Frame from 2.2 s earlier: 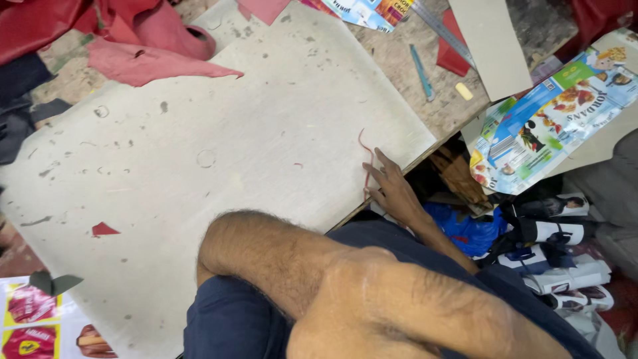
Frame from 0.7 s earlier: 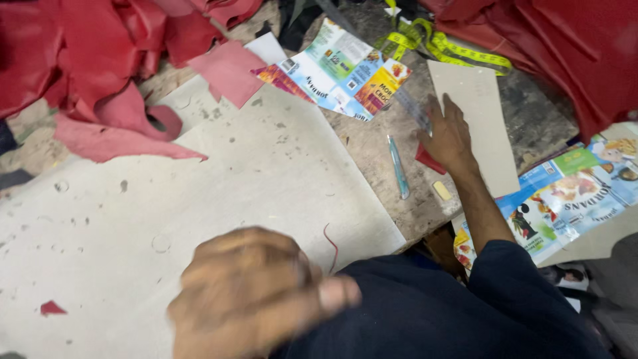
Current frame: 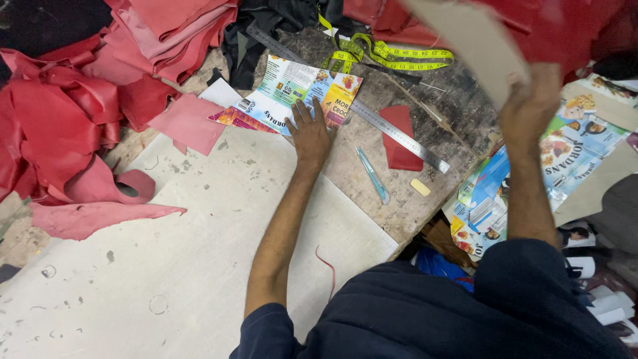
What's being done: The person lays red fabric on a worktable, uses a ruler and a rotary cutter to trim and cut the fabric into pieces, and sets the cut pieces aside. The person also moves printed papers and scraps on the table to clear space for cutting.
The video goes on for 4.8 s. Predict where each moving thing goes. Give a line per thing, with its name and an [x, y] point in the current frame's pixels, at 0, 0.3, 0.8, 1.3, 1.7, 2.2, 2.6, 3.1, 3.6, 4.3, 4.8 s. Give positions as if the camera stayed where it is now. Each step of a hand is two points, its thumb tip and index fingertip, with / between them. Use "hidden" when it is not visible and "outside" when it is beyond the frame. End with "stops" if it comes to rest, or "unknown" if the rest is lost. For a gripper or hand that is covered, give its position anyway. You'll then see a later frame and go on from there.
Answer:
pink printed cardboard template: [474, 42] [461, 31] [317, 70] [332, 149] [346, 134] stops
Jordans cereal box template: [289, 97] [292, 98] [297, 106] [269, 155] [274, 158] [268, 156] [272, 149] [295, 126] [283, 146] stops
red leather panel: hidden hidden hidden hidden hidden hidden hidden hidden [17, 171] outside outside
large red leather hide: [548, 30] [548, 30] [548, 30] [548, 30] outside outside outside [342, 8] [342, 8] [342, 8] hidden
left hand: [330, 126]/[310, 94] [322, 118]/[290, 83] [290, 46]/[293, 37] [249, 133]/[246, 122] [250, 162]/[242, 153] [258, 162]/[242, 150] [288, 151]/[250, 132] [285, 86]/[269, 75] [47, 176]/outside outside outside
right hand: [518, 85]/[522, 77] [507, 77]/[500, 63] [350, 127]/[349, 86] [355, 136]/[346, 105] outside [433, 1]/outside [415, 55]/outside unknown

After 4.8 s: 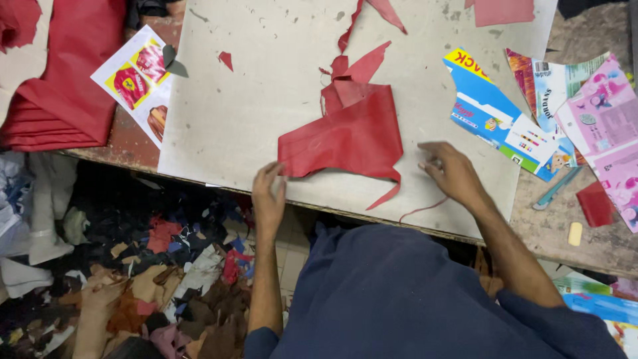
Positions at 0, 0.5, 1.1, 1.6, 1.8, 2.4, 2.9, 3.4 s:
Jordans cereal box template: [546, 90] [546, 90] [546, 90] [546, 90] [546, 90] [546, 90] [546, 90] [569, 91]
blue printed cardboard template: [503, 120] [503, 120] [503, 120] [503, 120] [503, 120] [496, 110] [505, 95] [470, 73]
red leather panel: [344, 135] [288, 155] [264, 181] [307, 132] [333, 150] [398, 172] stops
left hand: [285, 181]/[282, 165] [284, 167]/[286, 149] [202, 134]/[198, 132] [237, 58]/[221, 52] [250, 65]/[243, 29] [482, 281]/[502, 253] [437, 244]/[445, 233] [410, 208]/[416, 198]
right hand: [422, 162]/[422, 142] [380, 152]/[384, 137] [437, 222]/[446, 214] [450, 186]/[474, 182] [472, 196]/[491, 189] [515, 166]/[541, 118] [531, 128]/[536, 116] [526, 111]/[546, 86]

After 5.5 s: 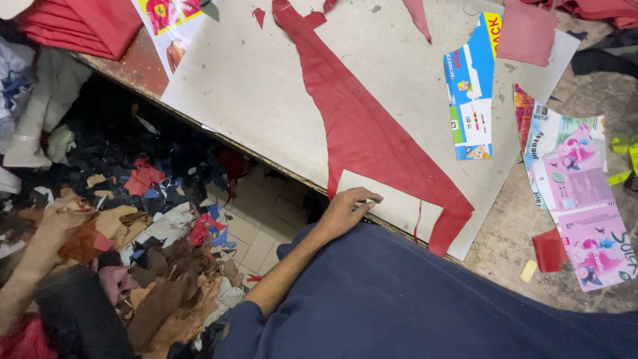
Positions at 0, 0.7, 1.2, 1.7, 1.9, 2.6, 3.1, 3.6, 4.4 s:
steel ruler: hidden [391, 170] [381, 155] [378, 153] [375, 149] [374, 137] [384, 163] [363, 165] [347, 173]
teal cutter knife: hidden [389, 118] [427, 225] [423, 144] [358, 81] [385, 145] [403, 187] [421, 229] [398, 245]
long red leather strip: hidden hidden hidden hidden hidden hidden [428, 163] [474, 161] [474, 161]
left hand: [373, 203]/[380, 195] [374, 165]/[355, 135] [382, 152]/[358, 102] [381, 154]/[354, 102] [383, 159]/[351, 102] [382, 156]/[349, 100] [382, 158]/[364, 109] [361, 161]/[345, 119] [352, 163]/[325, 116]

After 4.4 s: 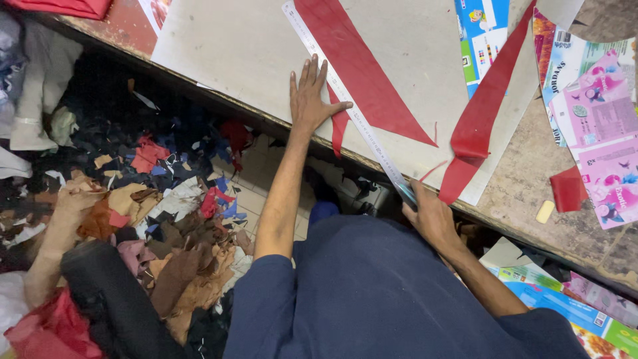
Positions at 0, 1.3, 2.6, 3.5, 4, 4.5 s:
steel ruler: [351, 108] [353, 102] [354, 125] [347, 109] [352, 127] [346, 117]
teal cutter knife: [408, 194] hidden [405, 113] outside [348, 49] hidden
red leather panel: [364, 75] [364, 75] [364, 75] [364, 75] [355, 68] [613, 76]
left hand: [356, 107]/[324, 56] [345, 99]/[310, 48] [377, 118]/[358, 67] [303, 16]/outside [297, 15]/outside [309, 42]/[306, 31]
right hand: [404, 206]/[412, 182] outside [422, 115]/[405, 108] outside [341, 47]/[353, 49] [627, 11]/[634, 13]

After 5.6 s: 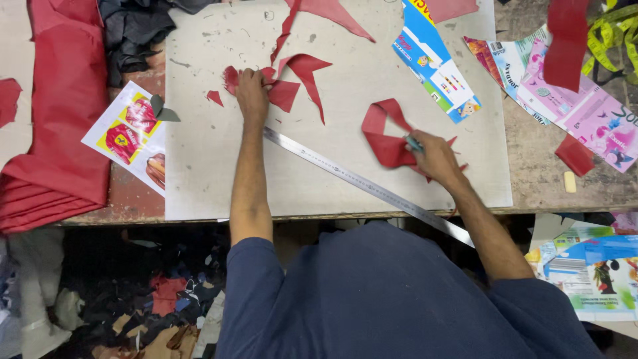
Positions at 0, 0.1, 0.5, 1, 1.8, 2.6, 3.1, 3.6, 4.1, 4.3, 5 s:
teal cutter knife: [414, 144] [421, 127] [300, 122] [290, 60] [288, 108] [311, 95] [260, 140] [499, 140] [338, 157] [372, 157] [374, 146]
long red leather strip: [389, 135] [392, 128] [339, 114] [238, 210] [237, 189] [140, 219] [180, 206] [181, 199] [225, 142] [221, 155] [221, 155]
rounded red leather scrap: hidden hidden hidden [209, 37] [209, 37] [209, 37] [209, 106] [317, 123] [317, 123] [329, 135] [336, 110]
left hand: [273, 83]/[266, 76] [264, 79]/[258, 68] [256, 153]/[254, 142] [152, 222]/[146, 215] [188, 148]/[184, 140] [108, 229]/[87, 231] [186, 204]/[177, 191] [168, 176]/[155, 170] [288, 113]/[257, 73] [303, 121]/[290, 97] [304, 68]/[307, 75]
right hand: [412, 148]/[410, 141] [411, 127]/[417, 120] [287, 126]/[285, 124] [302, 70]/[288, 55] [304, 107]/[293, 105] [310, 108]/[312, 95] [246, 148]/[250, 151] [489, 157]/[499, 140] [330, 163]/[353, 141] [357, 161]/[366, 159] [356, 143]/[358, 149]

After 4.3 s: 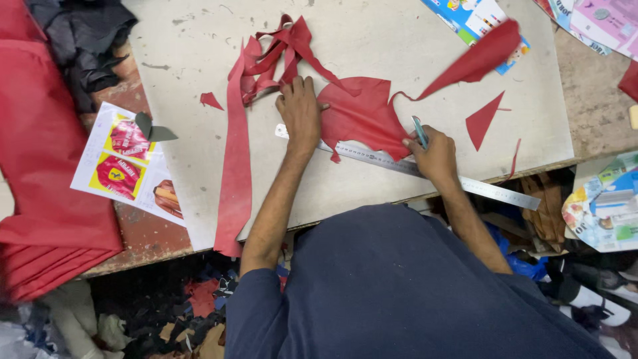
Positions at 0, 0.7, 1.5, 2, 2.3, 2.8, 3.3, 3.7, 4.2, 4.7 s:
teal cutter knife: [420, 133] [430, 123] [447, 126] [473, 57] [449, 51] [461, 85] [354, 97] [428, 159] [418, 100] [397, 90]
rounded red leather scrap: [361, 115] [371, 85] [399, 94] [387, 105] [401, 108] [393, 105] [401, 94] [393, 107] [391, 112] [384, 115]
left hand: [327, 105]/[308, 79] [327, 41]/[331, 48] [367, 70]/[356, 70] [467, 146]/[429, 112] [414, 121]/[382, 94] [365, 107]/[353, 80] [350, 109]/[372, 83] [345, 108]/[371, 86] [356, 98]/[365, 60] [378, 78]/[394, 62]
right hand: [402, 140]/[412, 135] [409, 124]/[409, 129] [442, 131]/[435, 111] [458, 65]/[473, 46] [450, 56]/[455, 48] [470, 82]/[457, 85] [366, 108]/[361, 91] [442, 163]/[442, 159] [428, 108]/[434, 106] [408, 97]/[402, 84]

